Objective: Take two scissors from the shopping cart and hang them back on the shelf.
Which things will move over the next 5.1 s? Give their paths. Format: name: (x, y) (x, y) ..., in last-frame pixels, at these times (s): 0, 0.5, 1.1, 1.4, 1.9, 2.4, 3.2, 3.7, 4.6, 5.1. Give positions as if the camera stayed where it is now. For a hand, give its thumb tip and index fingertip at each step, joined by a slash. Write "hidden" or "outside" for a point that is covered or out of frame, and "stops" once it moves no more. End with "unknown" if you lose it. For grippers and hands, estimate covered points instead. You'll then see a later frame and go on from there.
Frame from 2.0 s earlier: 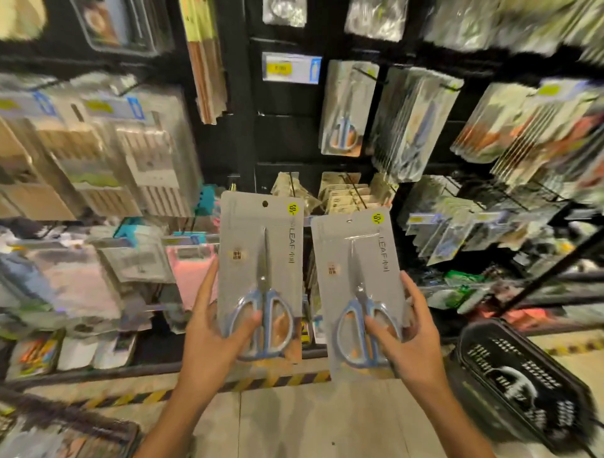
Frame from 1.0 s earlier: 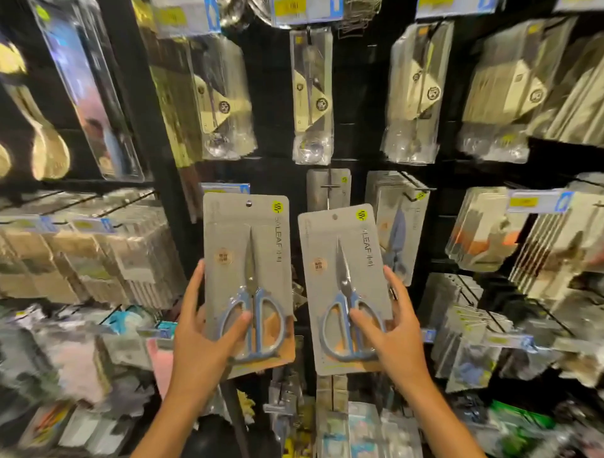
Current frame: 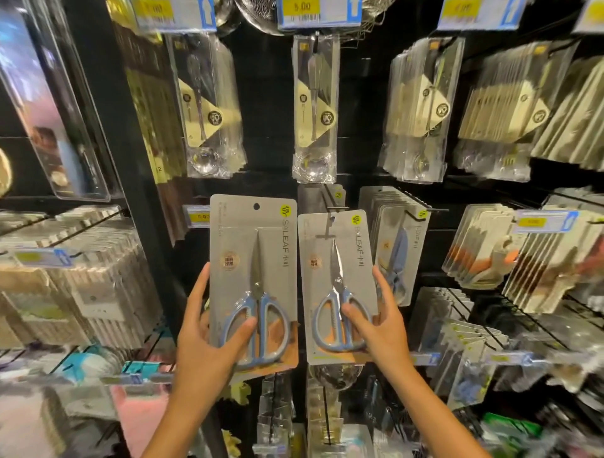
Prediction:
blue-handled scissors in gray package: (338, 287) (327, 272) (322, 238) (319, 234) (324, 198) (324, 198) (324, 198) (324, 198) hidden hidden
blue-handled scissors in gray package: (254, 283) (248, 271) (249, 251) (244, 251) (265, 261) (305, 289) (332, 287) (327, 261) (317, 234) (317, 234)
left hand: (258, 324)/(213, 264) (247, 309)/(205, 249) (254, 282)/(214, 227) (250, 281)/(207, 227) (264, 296)/(223, 242) (289, 320)/(260, 257) (321, 304)/(295, 250) (337, 279)/(304, 233) (316, 281)/(298, 252) (255, 391)/(237, 362)
right hand: (345, 306)/(373, 266) (339, 301)/(367, 267) (330, 260)/(351, 236) (329, 260)/(349, 240) (299, 279)/(306, 242) (336, 308)/(344, 269) (356, 297)/(367, 261) (335, 276)/(363, 242) (322, 284)/(332, 255) (265, 384)/(245, 359)

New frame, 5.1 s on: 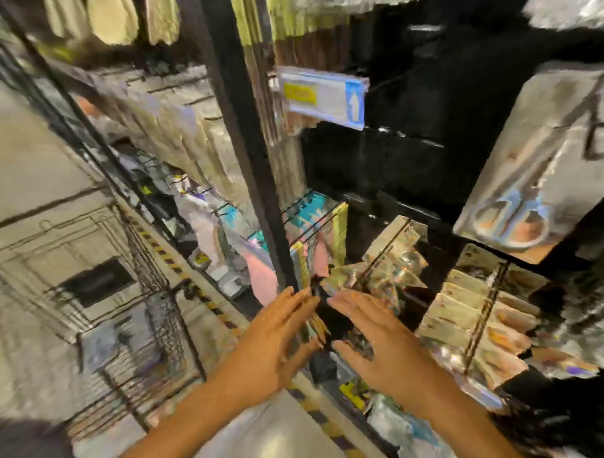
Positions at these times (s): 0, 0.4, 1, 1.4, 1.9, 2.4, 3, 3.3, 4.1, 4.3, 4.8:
blue-handled scissors in gray package: (140, 332) (140, 332) (140, 332) (140, 332) (140, 332) (140, 332) (148, 315) (149, 315) (118, 341) (111, 339) (97, 345)
blue-handled scissors in gray package: hidden hidden hidden hidden hidden hidden hidden hidden (125, 305) (125, 305) (146, 314)
left hand: (313, 342)/(313, 296) (159, 401)/(162, 363) outside/(13, 422) (26, 385)/(39, 383) (63, 329)/(69, 334) (96, 342)/(97, 334) (107, 347)/(109, 344) (108, 347)/(112, 345) (112, 340)/(105, 339) (107, 343)/(96, 339) (92, 347)/(83, 341)
right hand: (330, 341)/(322, 299) (212, 390)/(212, 353) (102, 389)/(105, 368) (115, 346)/(115, 334) (114, 309)/(114, 303) (122, 329)/(127, 325) (140, 330)/(155, 309) (146, 330)/(160, 302) (121, 339)/(124, 335) (118, 329)/(124, 319) (144, 330)/(162, 304)

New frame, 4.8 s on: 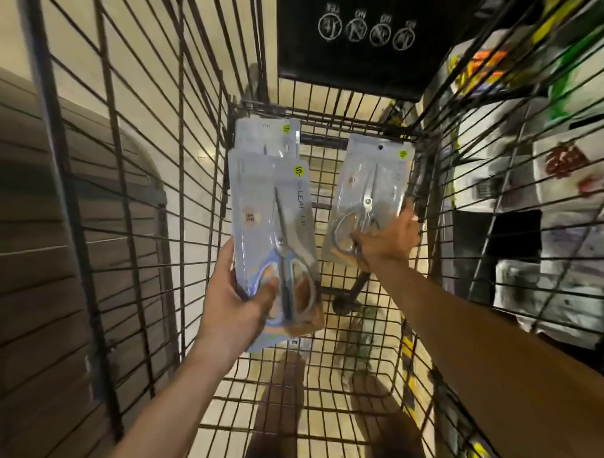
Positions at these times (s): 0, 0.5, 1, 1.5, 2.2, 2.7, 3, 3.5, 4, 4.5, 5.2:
blue-handled scissors in gray package: (277, 246) (267, 230) hidden hidden hidden hidden hidden hidden hidden hidden hidden
blue-handled scissors in gray package: (368, 203) (371, 242) hidden hidden hidden hidden hidden hidden hidden hidden hidden
left hand: (277, 276)/(261, 237) (264, 270)/(242, 219) unknown
right hand: (348, 235)/(404, 202) (379, 262)/(393, 241) unknown

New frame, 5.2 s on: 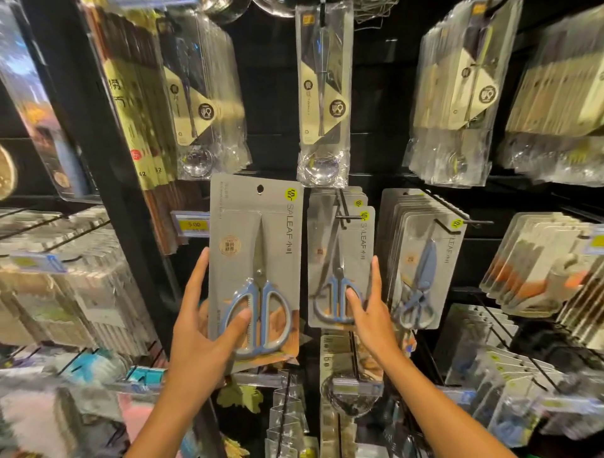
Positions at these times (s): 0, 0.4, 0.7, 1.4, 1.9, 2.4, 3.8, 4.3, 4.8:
blue-handled scissors in gray package: (256, 269) (253, 265) (252, 267) (307, 307) (348, 308) (350, 307) (339, 250) (337, 243) hidden
blue-handled scissors in gray package: (340, 266) (338, 252) (347, 208) (347, 208) (347, 208) (347, 208) hidden hidden hidden
left hand: (252, 312)/(207, 249) (249, 308)/(203, 247) (248, 311)/(203, 251) (286, 360)/(259, 290) (322, 352)/(300, 285) (324, 349)/(301, 280) (335, 290)/(308, 242) (286, 380)/(283, 338) outside
right hand: (351, 289)/(379, 259) (348, 272)/(373, 245) (330, 296)/(345, 264) (337, 330)/(359, 276) (376, 329)/(396, 277) (376, 325)/(399, 273) (341, 282)/(375, 240) (311, 368)/(302, 338) outside

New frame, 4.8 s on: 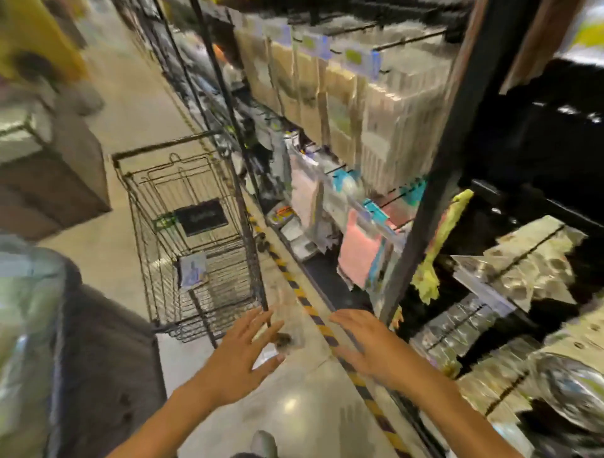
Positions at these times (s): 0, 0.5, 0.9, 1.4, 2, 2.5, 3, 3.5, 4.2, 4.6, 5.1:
blue-handled scissors in gray package: (193, 270) (193, 270) (193, 270) (193, 270) (193, 270) (195, 267) (198, 266) (232, 253) (230, 257) (214, 242) (186, 220)
blue-handled scissors in gray package: hidden hidden hidden hidden hidden hidden hidden (198, 266) (199, 262) (184, 243) (148, 221)
left hand: (284, 355)/(286, 318) (112, 355)/(130, 331) (100, 328)/(112, 311) (155, 250)/(160, 255) (190, 265)/(189, 273) (197, 277)/(195, 282) (197, 275)/(193, 274) (206, 273)/(189, 274) (204, 271)/(195, 266) (183, 254)/(176, 245) (137, 242)/(133, 214)
right hand: (337, 345)/(332, 313) (194, 337)/(193, 313) (174, 309)/(177, 290) (196, 249)/(197, 241) (219, 266)/(221, 263) (194, 271)/(205, 270) (202, 271)/(206, 265) (229, 260)/(235, 253) (226, 265)/(233, 257) (210, 251)/(220, 237) (182, 236)/(197, 205)

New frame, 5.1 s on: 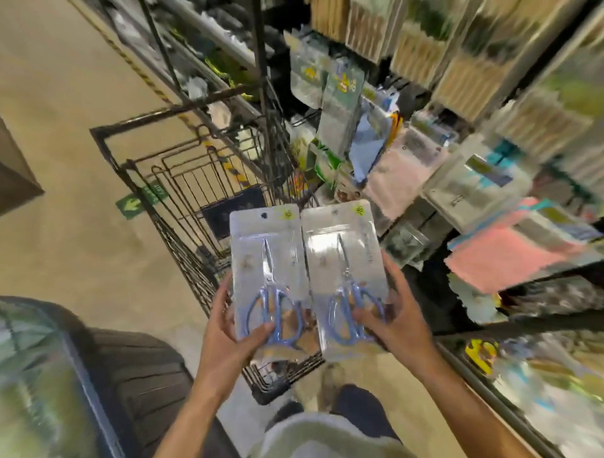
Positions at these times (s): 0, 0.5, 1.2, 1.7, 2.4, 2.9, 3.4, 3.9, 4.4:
blue-handled scissors in gray package: (345, 278) outside outside outside outside outside outside outside outside
blue-handled scissors in gray package: (271, 285) (484, 319) outside outside outside outside outside outside outside
left hand: (272, 330)/(236, 276) (484, 368)/(438, 287) outside outside outside outside outside outside outside
right hand: (356, 311)/(376, 256) outside outside outside outside outside outside outside outside

